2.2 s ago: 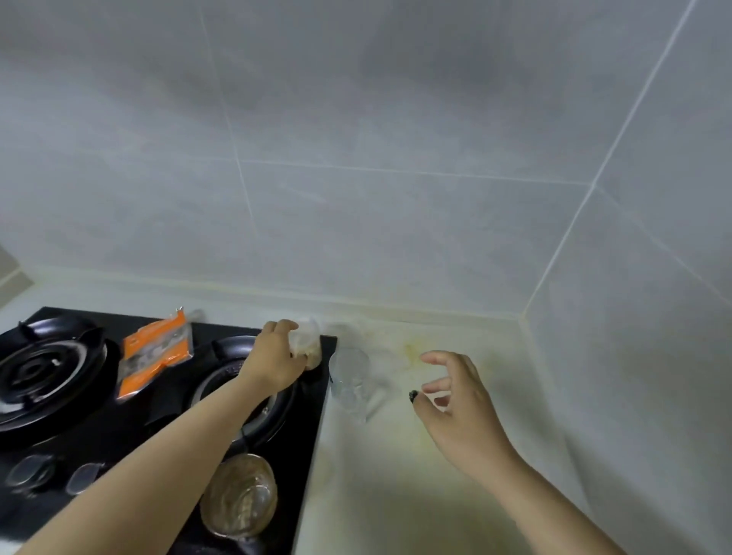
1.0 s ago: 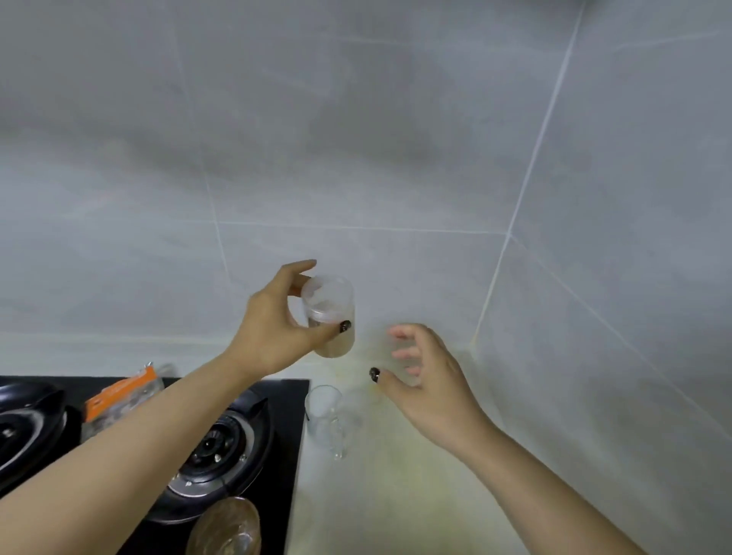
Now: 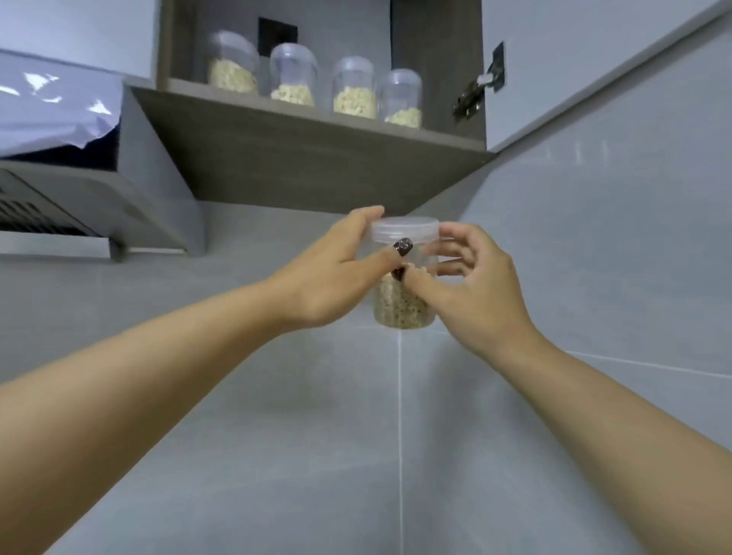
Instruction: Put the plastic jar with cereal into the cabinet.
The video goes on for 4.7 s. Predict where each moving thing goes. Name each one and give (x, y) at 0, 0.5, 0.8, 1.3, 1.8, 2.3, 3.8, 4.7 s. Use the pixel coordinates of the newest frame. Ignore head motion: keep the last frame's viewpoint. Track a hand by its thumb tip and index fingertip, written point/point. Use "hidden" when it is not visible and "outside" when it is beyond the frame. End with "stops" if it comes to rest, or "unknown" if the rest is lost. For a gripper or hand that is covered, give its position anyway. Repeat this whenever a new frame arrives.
clear plastic cereal jar: (405, 272) (468, 93) (458, 87) (437, 104) (441, 103) (441, 103) hidden hidden
grey cabinet door: (595, 57) (595, 57) (595, 57) (595, 57) (595, 57) (595, 57) outside outside
left hand: (406, 246)/(382, 208) (394, 163)/(375, 96) (389, 195)/(374, 100) (386, 194)/(372, 100) (382, 197)/(374, 96) (461, 174)/(465, 112) outside (208, 115)/outside
right hand: (397, 270)/(428, 231) (459, 75)/(511, 54) (449, 73)/(491, 57) (438, 107)/(459, 101) (453, 130)/(467, 106) (596, 103)/(645, 46) outside (332, 101)/(329, 23)

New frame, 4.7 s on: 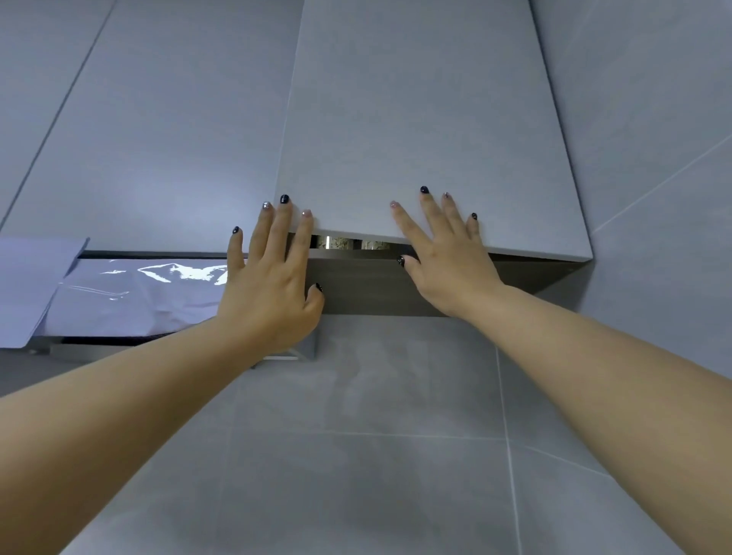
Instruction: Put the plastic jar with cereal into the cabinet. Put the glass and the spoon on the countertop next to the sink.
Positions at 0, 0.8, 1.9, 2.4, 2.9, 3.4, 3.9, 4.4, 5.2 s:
grey cabinet door: (426, 120) (431, 147) hidden hidden hidden hidden hidden hidden hidden
left hand: (313, 279)/(303, 206) (326, 299)/(311, 238) outside outside unknown
right hand: (405, 250)/(399, 198) (398, 284)/(394, 230) outside outside unknown

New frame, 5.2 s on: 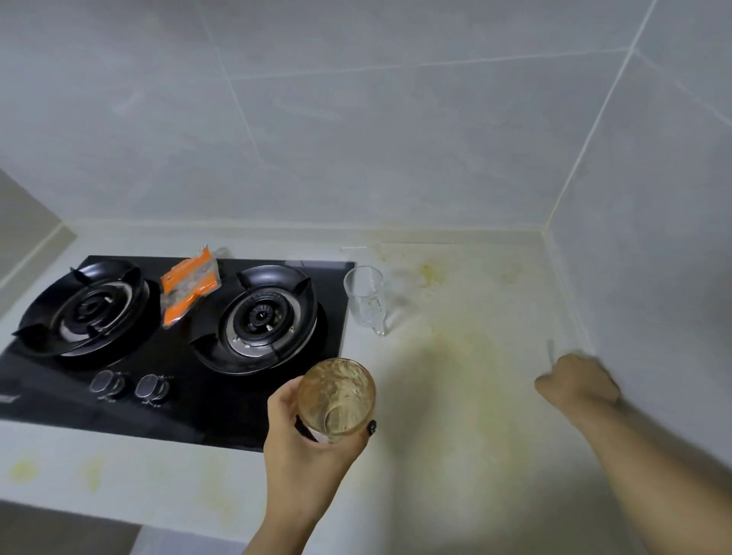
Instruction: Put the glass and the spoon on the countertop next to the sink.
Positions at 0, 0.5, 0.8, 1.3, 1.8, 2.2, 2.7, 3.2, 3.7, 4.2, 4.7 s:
amber textured glass: (336, 399) (314, 402) (296, 422) (230, 370) (221, 270) (195, 271) (183, 273) (234, 321) (264, 358) (260, 368) (257, 376)
translucent plastic spork: (551, 351) (426, 305) (318, 414) (261, 371) (255, 284) (231, 286) (220, 289) (264, 331) (287, 362) (281, 370) (276, 378)
clear plastic spoon: (353, 247) (353, 247) hidden hidden hidden hidden hidden (343, 220) (373, 273) (378, 290) (366, 287)
left hand: (379, 435)/(318, 384) (361, 431)/(299, 382) (345, 442)/(284, 401) (288, 402)/(239, 362) (275, 314)/(240, 273) (253, 322)/(220, 277) (247, 325)/(209, 283) (289, 366)/(246, 322) (311, 392)/(264, 356) (305, 398)/(256, 367) (309, 393)/(235, 378)
right hand: (551, 382)/(564, 380) (445, 335)/(439, 335) (356, 410)/(349, 419) (322, 310)/(315, 307) (345, 245)/(349, 243) (356, 254)/(353, 251) (358, 258)/(356, 255) (345, 221)/(348, 223) (370, 270)/(370, 273) (370, 290)/(374, 288) (367, 298)/(359, 319)

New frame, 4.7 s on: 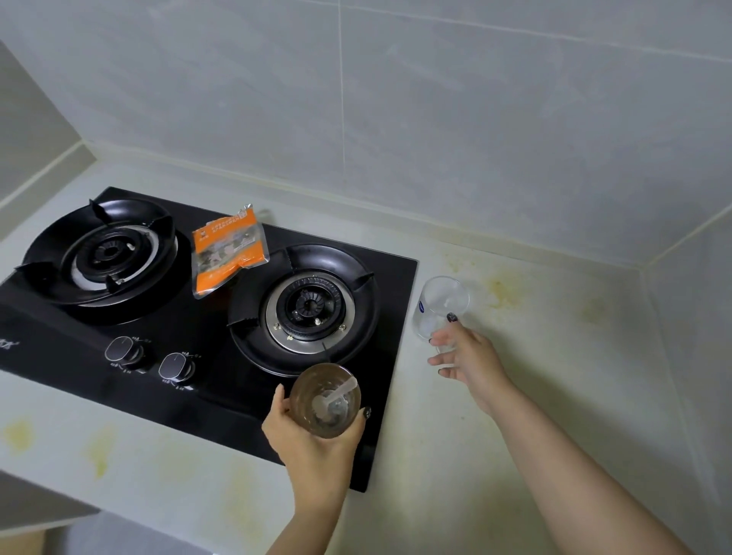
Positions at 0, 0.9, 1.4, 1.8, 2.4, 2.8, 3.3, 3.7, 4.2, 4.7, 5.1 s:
amber textured glass: (325, 400) (332, 406) (288, 425) outside outside outside hidden hidden outside outside outside
clear glass mug: (440, 310) (428, 365) (394, 417) (229, 553) outside hidden hidden hidden hidden outside outside
translucent plastic spork: (335, 396) (330, 407) (277, 453) outside hidden hidden hidden hidden hidden outside outside
clear plastic spoon: (450, 304) (430, 369) (395, 434) outside outside hidden hidden hidden hidden outside outside
left hand: (370, 421)/(283, 384) (366, 444)/(304, 376) (330, 499)/(233, 409) outside unknown
right hand: (449, 318)/(434, 339) (446, 378)/(444, 417) (420, 436)/(435, 507) outside outside unknown

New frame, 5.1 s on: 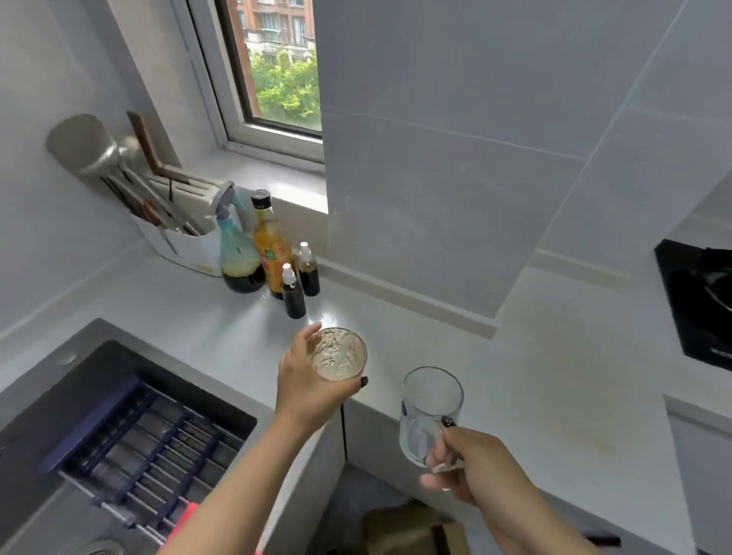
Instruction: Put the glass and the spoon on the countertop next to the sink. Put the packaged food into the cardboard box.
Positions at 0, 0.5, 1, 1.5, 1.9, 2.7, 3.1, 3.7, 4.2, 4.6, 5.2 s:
amber textured glass: (337, 355) (349, 295) (346, 291) (345, 289) (343, 286) (342, 293) stops
clear glass mug: (430, 414) (400, 312) (394, 305) (401, 300) (400, 301) (394, 308) stops
left hand: (367, 380)/(323, 324) (365, 306)/(340, 270) (358, 301)/(320, 257) (362, 287)/(332, 262) (354, 285)/(328, 264) (477, 480)/(501, 466) outside outside outside outside outside
right hand: (440, 453)/(438, 466) (396, 318)/(382, 320) (382, 316)/(371, 317) (384, 313)/(371, 314) (396, 309)/(386, 320) (531, 497)/(524, 485) outside unknown

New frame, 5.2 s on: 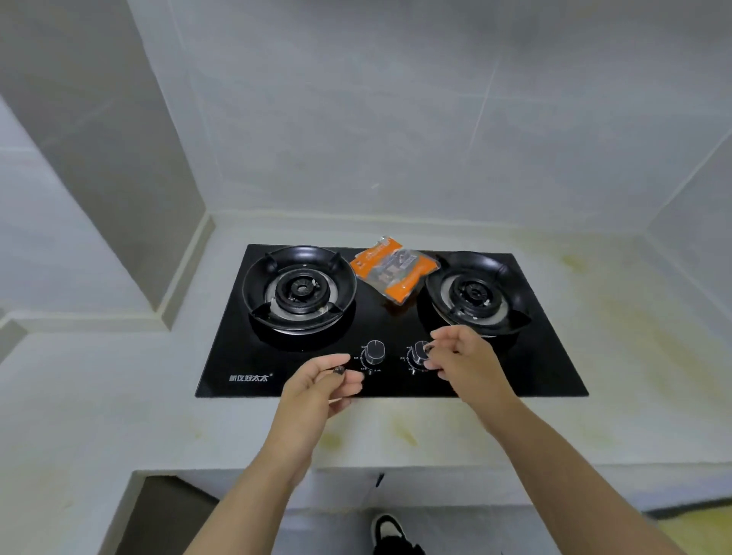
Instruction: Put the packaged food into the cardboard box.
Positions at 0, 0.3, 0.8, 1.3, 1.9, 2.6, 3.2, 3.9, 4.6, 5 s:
orange food packet: (393, 270) (393, 270) (390, 273) (393, 257) (373, 285) (354, 299) (347, 307) (192, 467) outside outside
silver blister pack: hidden hidden hidden (411, 197) (411, 197) (387, 241) (382, 242) (215, 385) outside outside
left hand: (338, 377)/(350, 360) (349, 313)/(356, 301) (346, 311)/(352, 301) (379, 274)/(373, 267) (382, 278)/(383, 265) (360, 283)/(357, 269) (351, 291)/(347, 277) (183, 490)/(176, 457) outside outside
right hand: (429, 351)/(429, 338) (424, 270)/(427, 260) (411, 263)/(420, 252) (414, 249)/(412, 238) (404, 274)/(400, 264) (387, 248)/(384, 246) (389, 255)/(386, 251) (270, 391)/(248, 366) outside outside

